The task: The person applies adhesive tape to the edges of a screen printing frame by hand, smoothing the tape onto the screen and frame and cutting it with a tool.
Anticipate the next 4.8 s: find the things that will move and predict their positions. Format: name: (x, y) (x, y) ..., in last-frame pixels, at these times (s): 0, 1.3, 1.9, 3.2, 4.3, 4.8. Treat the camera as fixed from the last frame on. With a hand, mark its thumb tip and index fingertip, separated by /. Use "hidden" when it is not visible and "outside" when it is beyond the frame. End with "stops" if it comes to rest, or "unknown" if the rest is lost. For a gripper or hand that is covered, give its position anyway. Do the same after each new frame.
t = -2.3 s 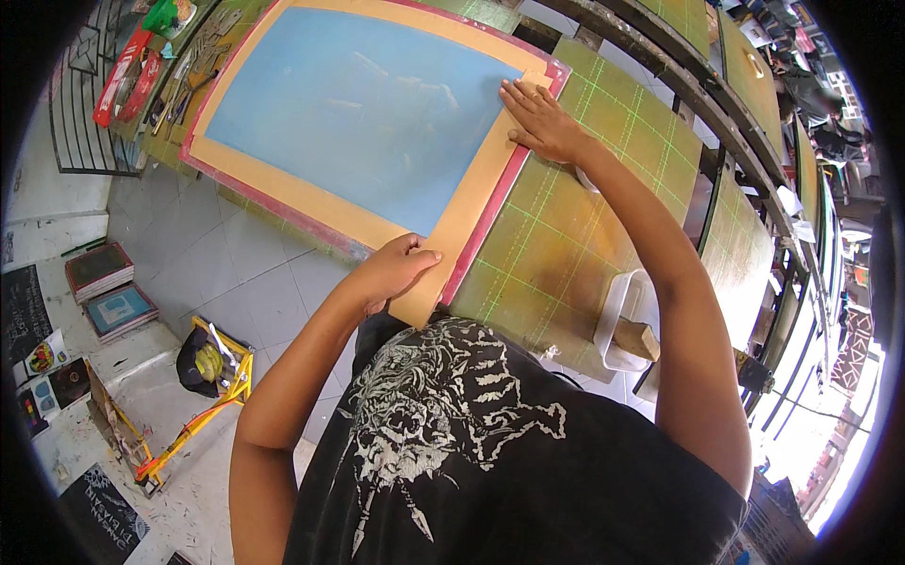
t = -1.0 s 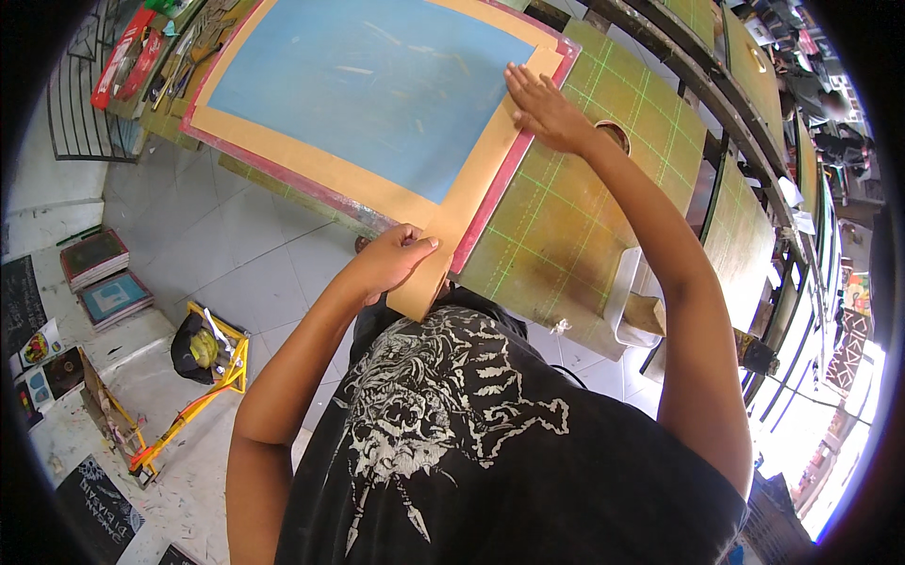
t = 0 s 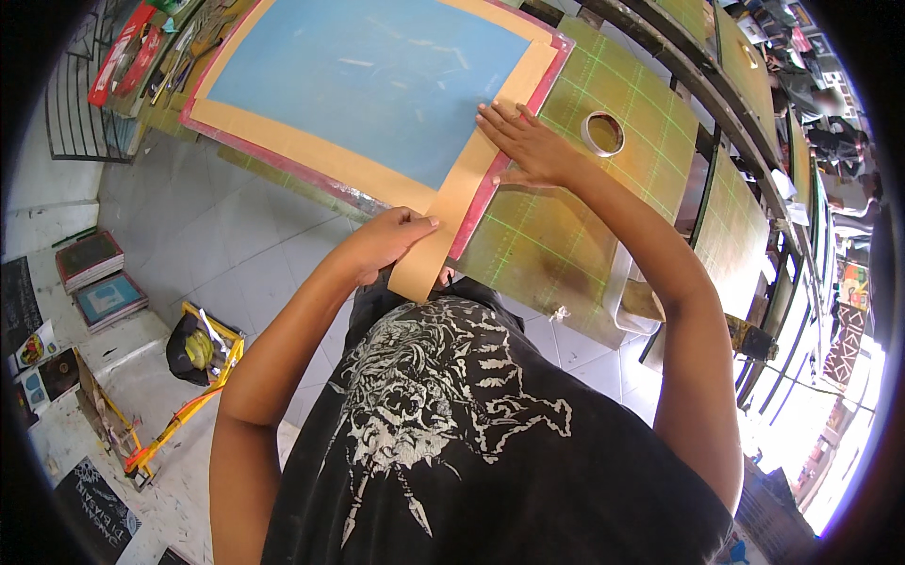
brown tape roll: (416, 274) (417, 270) (420, 272) (428, 275) (375, 280) (542, 222)
left hand: (446, 222)/(442, 234) (442, 214)/(439, 223) (443, 221)/(438, 223) (446, 225)/(440, 225) (376, 257)/(369, 225) (546, 275)/(574, 244)
right hand: (491, 184)/(481, 117) (466, 252)/(440, 188) (465, 252)/(439, 188) (462, 260)/(442, 197) (441, 283)/(433, 229) (571, 311)/(596, 293)

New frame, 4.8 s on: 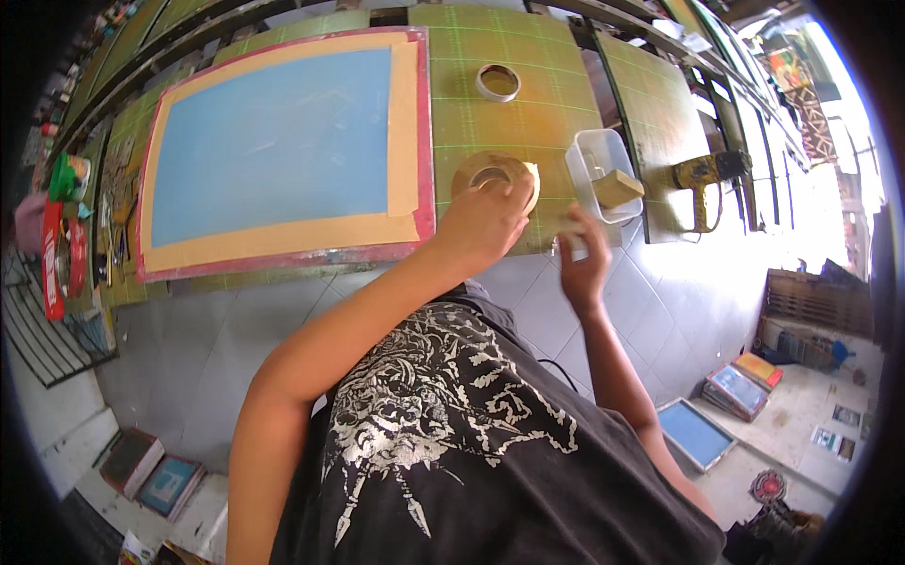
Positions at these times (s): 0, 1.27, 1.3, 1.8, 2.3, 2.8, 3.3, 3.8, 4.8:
brown tape roll: (492, 179) (508, 196) stops
left hand: (523, 219)/(528, 181) (413, 286)/(421, 229) (412, 287)/(420, 229) (374, 293)/(365, 232) (345, 297)/(325, 239) (243, 261)/(209, 228) (227, 266)/(195, 235) (214, 263)/(182, 238) (201, 262)/(176, 246)
right hand: (561, 237)/(571, 210) (469, 308)/(489, 281) (470, 311)/(491, 285) (375, 255)/(405, 204) (391, 255)/(410, 206) (280, 280)/(292, 222) (399, 263)/(430, 214) (387, 217)/(425, 173) (397, 91)/(409, 58)

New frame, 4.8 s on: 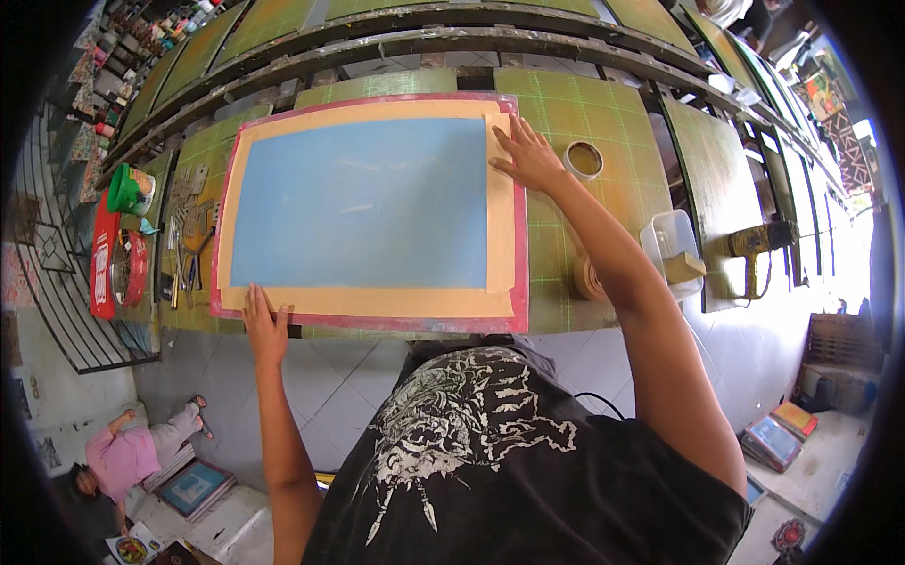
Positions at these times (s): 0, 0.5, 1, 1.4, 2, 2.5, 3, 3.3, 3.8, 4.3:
thin clear tape roll with white core: (583, 160) (583, 160) (584, 159) (580, 158) (372, 306) (353, 314) (356, 318) (367, 327) (384, 330) (399, 333)
left hand: (284, 305)/(256, 285) (290, 305)/(260, 290) (251, 291)/(226, 282) (279, 290)/(248, 264) (364, 309)/(380, 287) (364, 325)/(362, 302) (385, 338)/(378, 323) (395, 346)/(387, 336) (408, 350)/(402, 341) (425, 355)/(415, 353)
right hand: (491, 162)/(500, 127) (531, 158)/(537, 129) (586, 193)/(583, 161) (590, 170)/(589, 153) (408, 277)/(401, 258) (393, 310)/(394, 281) (396, 329)/(403, 307) (399, 333)/(413, 307) (418, 335)/(424, 305) (434, 317)/(441, 291)

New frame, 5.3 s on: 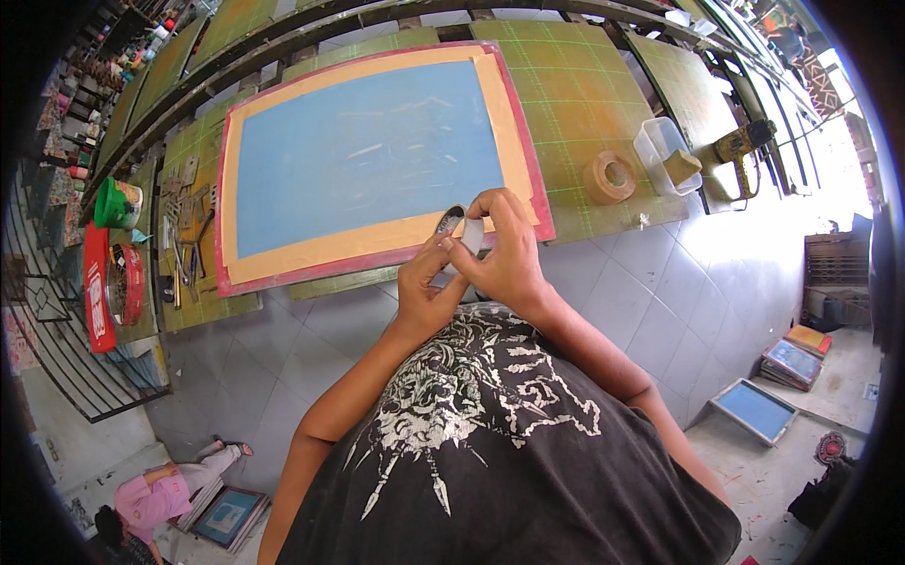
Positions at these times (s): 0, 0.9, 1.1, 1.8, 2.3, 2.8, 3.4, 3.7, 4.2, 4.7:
thin clear tape roll with white core: (458, 236) (442, 238) (445, 237) (459, 272) (465, 278) (470, 277) (469, 289) stops
left hand: (469, 270)/(467, 251) (465, 274)/(461, 256) (458, 258)/(449, 253) (450, 271)/(469, 268) (455, 283)/(472, 279) (451, 288)/(465, 288) (456, 298)/(471, 299) (454, 304)/(465, 305) (443, 300)/(452, 303) (447, 306)/(458, 307)
right hand: (455, 239)/(476, 216) (459, 236)/(476, 219) (460, 236)/(472, 214) (453, 252)/(465, 258) (460, 255)/(474, 261) (465, 249)/(479, 263) (471, 268)/(481, 272) (472, 266)/(484, 273) (460, 272)/(474, 280) (462, 264)/(474, 279)

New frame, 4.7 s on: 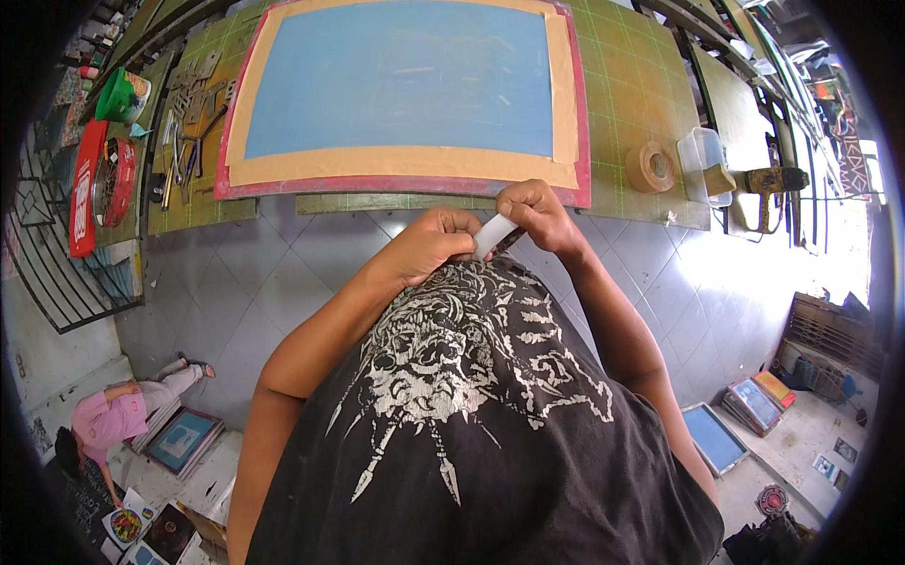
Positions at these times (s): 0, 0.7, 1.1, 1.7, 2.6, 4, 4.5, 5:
thin clear tape roll with white core: (495, 236) (489, 233) (491, 228) (454, 193) (452, 187) (538, 118) (535, 121) (547, 96)
strip of clear tape: hidden hidden hidden hidden hidden (533, 73) (529, 73) (617, 57)
left hand: (474, 248)/(485, 252) (466, 233)/(484, 240) (470, 241)/(486, 238) (471, 218)/(468, 209) (470, 203)/(466, 189) (535, 90)/(538, 114) (532, 89)/(537, 110) (582, 94)/(571, 112)
right hand: (500, 207)/(507, 227) (494, 201)/(499, 218) (494, 194)/(503, 214) (479, 193)/(471, 168) (485, 179)/(490, 171) (528, 55)/(526, 50) (525, 58)/(522, 52) (645, 33)/(651, 26)

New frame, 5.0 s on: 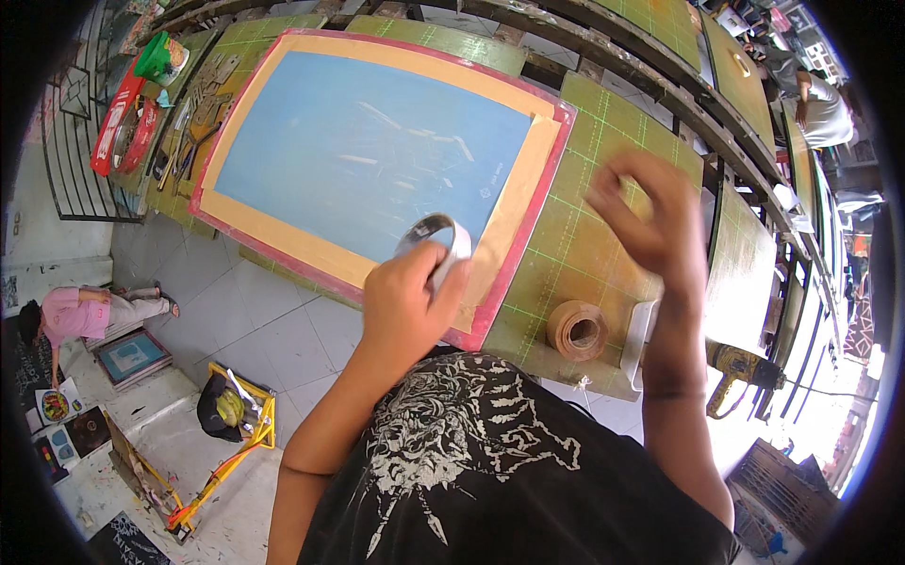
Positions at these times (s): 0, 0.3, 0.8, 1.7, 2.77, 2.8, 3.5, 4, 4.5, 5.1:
thin clear tape roll with white core: (436, 249) (396, 384) (362, 504) (408, 277) stops
strip of clear tape: (530, 226) (559, 462) hidden hidden (497, 177) stops
left hand: (462, 263)/(440, 281) (449, 431)/(405, 448) outside (452, 306)/(440, 268) (488, 201)/(476, 198) (488, 200)/(476, 198) (480, 202)/(469, 200) (477, 200)/(474, 211) (477, 203)/(457, 192) (478, 202)/(456, 191)
right hand: (595, 195)/(610, 186) (683, 445)/(695, 461) outside (589, 321)/(599, 315) (509, 153)/(514, 148) (508, 152)/(513, 147) (504, 155)/(504, 136) (506, 150)/(509, 145) (506, 152)/(509, 144) (503, 156)/(507, 145)

